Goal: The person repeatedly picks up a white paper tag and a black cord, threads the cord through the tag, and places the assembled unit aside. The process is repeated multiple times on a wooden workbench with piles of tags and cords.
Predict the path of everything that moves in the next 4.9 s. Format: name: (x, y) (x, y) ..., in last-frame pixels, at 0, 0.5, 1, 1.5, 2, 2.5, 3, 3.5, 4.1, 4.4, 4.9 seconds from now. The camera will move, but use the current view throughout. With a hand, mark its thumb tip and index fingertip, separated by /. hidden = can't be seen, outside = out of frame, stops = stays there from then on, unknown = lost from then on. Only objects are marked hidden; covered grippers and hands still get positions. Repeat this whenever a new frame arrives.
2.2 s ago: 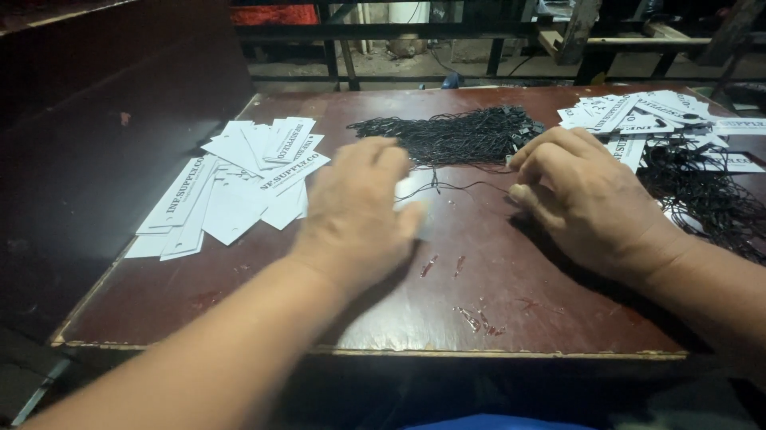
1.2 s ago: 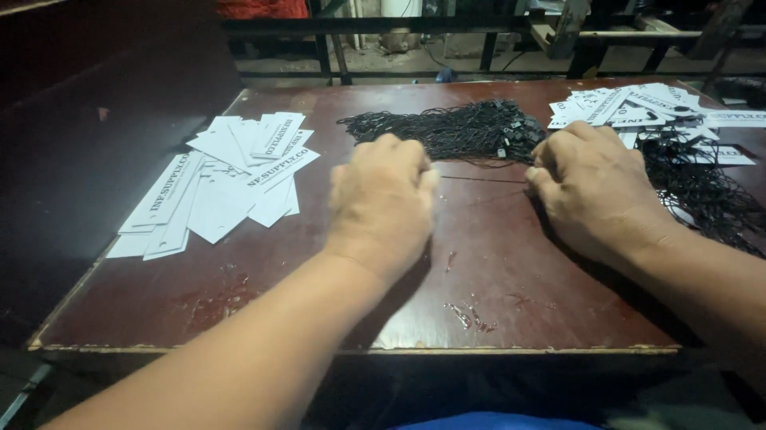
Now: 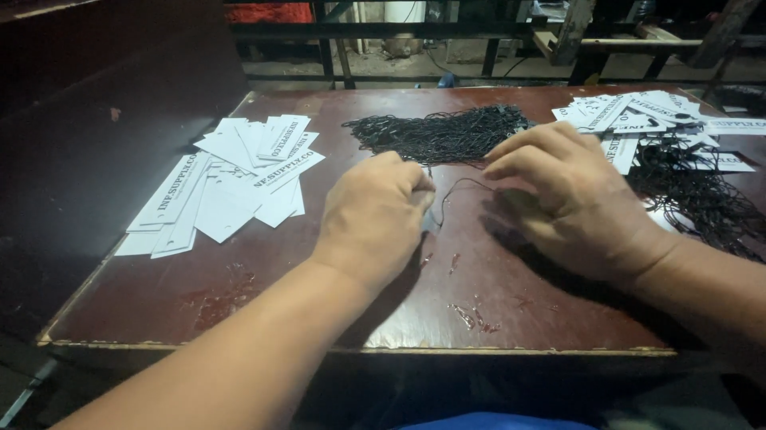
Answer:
black cord with plastic clasp: (458, 183) (446, 202) (451, 210) (476, 196) (489, 195) (495, 197) (497, 192) (502, 198) (540, 206) (548, 209) (548, 206)
white printed paper tag: hidden hidden hidden hidden hidden hidden hidden hidden hidden (295, 103) (316, 131)
left hand: (425, 192)/(428, 200) (437, 185)/(447, 170) (445, 185)/(451, 171) (406, 182)/(397, 158) (306, 171)/(272, 171) (304, 173)/(282, 143) (305, 172)/(281, 177) (292, 153)/(264, 147) (281, 154)/(252, 146) (263, 151)/(269, 149) (294, 178)/(291, 157)
right hand: (491, 205)/(490, 176) (451, 206)/(437, 198) (448, 207)/(450, 216) (482, 167)/(480, 185) (491, 174)/(491, 188) (495, 185)/(493, 195) (520, 191)/(526, 195) (527, 187)/(534, 197) (557, 158)/(556, 170) (596, 138)/(598, 153) (561, 154)/(564, 173)

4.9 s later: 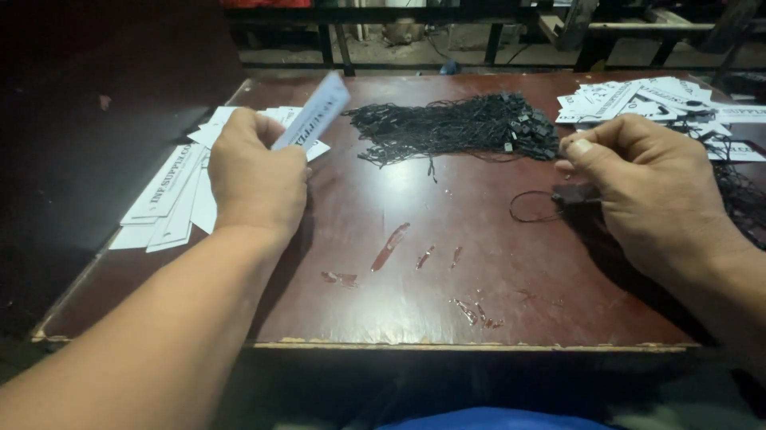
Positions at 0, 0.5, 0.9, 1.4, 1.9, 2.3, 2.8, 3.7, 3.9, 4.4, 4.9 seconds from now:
black cord with plastic clasp: (551, 196) (551, 194) (550, 193) (549, 192) (549, 192) (547, 191) (543, 193) (486, 171) (489, 188) (486, 198) hidden
white printed paper tag: (310, 118) (278, 92) (296, 114) (318, 126) (294, 110) (330, 106) (406, 92) (451, 177) (448, 186) (451, 215) (463, 204)
left hand: (288, 167)/(284, 146) (297, 146)/(266, 163) (291, 159)/(274, 135) (289, 131)/(297, 154) (289, 140)/(286, 127) (323, 123)/(334, 85) (404, 105)/(425, 87) (446, 148)/(471, 150) (447, 160)/(474, 148) (470, 178)/(493, 159) (477, 174)/(495, 166)
right hand: (566, 142)/(568, 161) (560, 145)/(566, 160) (561, 147)/(563, 163) (561, 148)/(562, 161) (561, 145)/(562, 162) (556, 149)/(557, 165) (549, 159)/(550, 173) (492, 158)/(487, 170) (488, 162)/(489, 176) (481, 164)/(483, 177) (480, 172)/(477, 174)

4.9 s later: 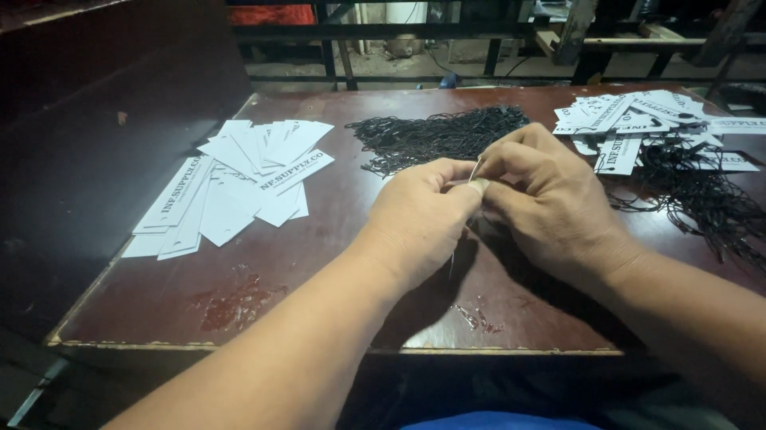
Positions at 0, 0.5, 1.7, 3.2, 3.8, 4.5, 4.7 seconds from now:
white printed paper tag: (464, 217) (479, 176) (479, 165) (461, 237) stops

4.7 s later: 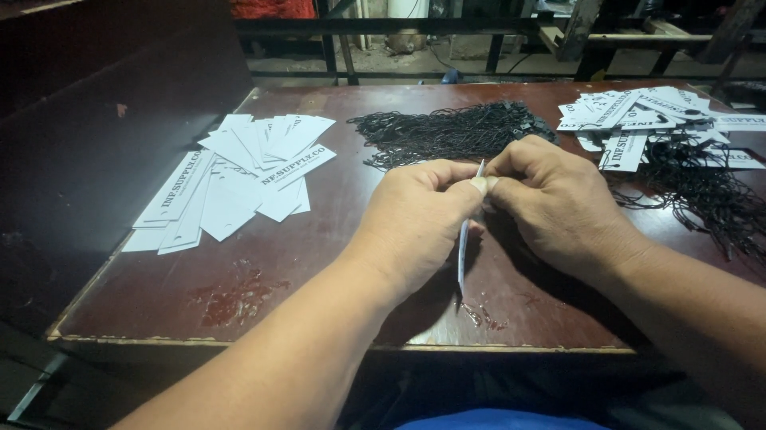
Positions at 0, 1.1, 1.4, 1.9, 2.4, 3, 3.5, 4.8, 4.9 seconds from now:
left hand: (486, 186)/(506, 182) (482, 183)/(494, 184) (482, 182)/(494, 183) (478, 183)/(491, 187) (479, 184)/(494, 187) (483, 183)/(494, 189) (470, 166)/(481, 194) (463, 177)/(460, 198) (461, 176)/(462, 198)
right hand: (484, 184)/(487, 192) (477, 189)/(482, 201) (479, 187)/(481, 199) (480, 196)/(472, 198) (477, 193)/(474, 202) (477, 191)/(475, 202) (477, 186)/(478, 191) (477, 195)/(479, 200) (479, 195)/(481, 198)

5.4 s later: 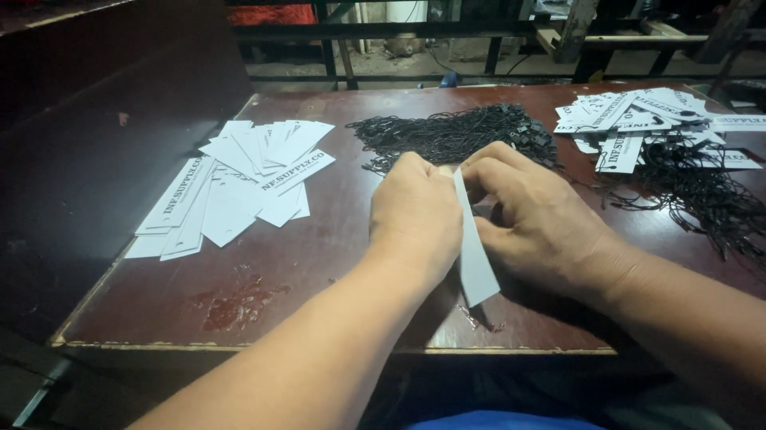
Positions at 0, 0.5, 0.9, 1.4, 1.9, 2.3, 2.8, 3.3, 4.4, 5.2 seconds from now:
black cord with plastic clasp: hidden hidden hidden hidden hidden hidden hidden (464, 166) (478, 186) (493, 170)
white printed paper tag: (473, 242) (471, 235) (478, 228) (485, 209) (487, 202) (473, 222) (520, 138) (537, 115) (545, 109) (600, 103)
white printed paper tag: hidden hidden hidden hidden hidden hidden hidden (447, 235) (402, 178) (387, 169)
left hand: (441, 168)/(440, 189) (440, 165)/(442, 189) (438, 165)/(443, 188) (439, 167)/(443, 189) (439, 167)/(444, 184) (438, 168)/(443, 189) (447, 168)/(453, 186) (424, 142)/(446, 160) (453, 202)/(436, 222) (438, 188)/(424, 203)
right hand: (461, 218)/(448, 193) (466, 216)/(449, 188) (462, 228)/(447, 189) (448, 227)/(457, 207) (443, 219)/(453, 195) (461, 222)/(446, 191) (469, 185)/(519, 229) (497, 161)/(520, 208) (512, 151)/(501, 172) (573, 135)/(574, 142)

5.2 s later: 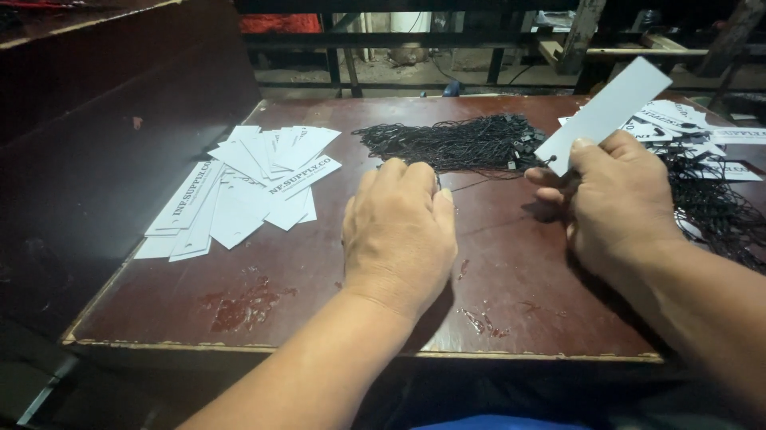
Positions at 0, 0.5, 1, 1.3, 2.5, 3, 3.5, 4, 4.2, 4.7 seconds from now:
white printed paper tag: (602, 115) (681, 64) hidden hidden hidden hidden hidden hidden hidden hidden
left hand: (442, 194)/(429, 209) (453, 208)/(436, 219) (447, 205)/(437, 216) (446, 206)/(437, 218) (451, 206)/(439, 215) (449, 206)/(438, 218) stops
right hand: (576, 145)/(577, 152) (664, 106)/(673, 93) (660, 100)/(677, 64) (550, 152)/(549, 130) (577, 182)/(553, 180) (576, 180)/(554, 180) (567, 179)/(551, 177) (579, 183)/(551, 175) (567, 194)/(546, 202) (552, 207)/(546, 192)

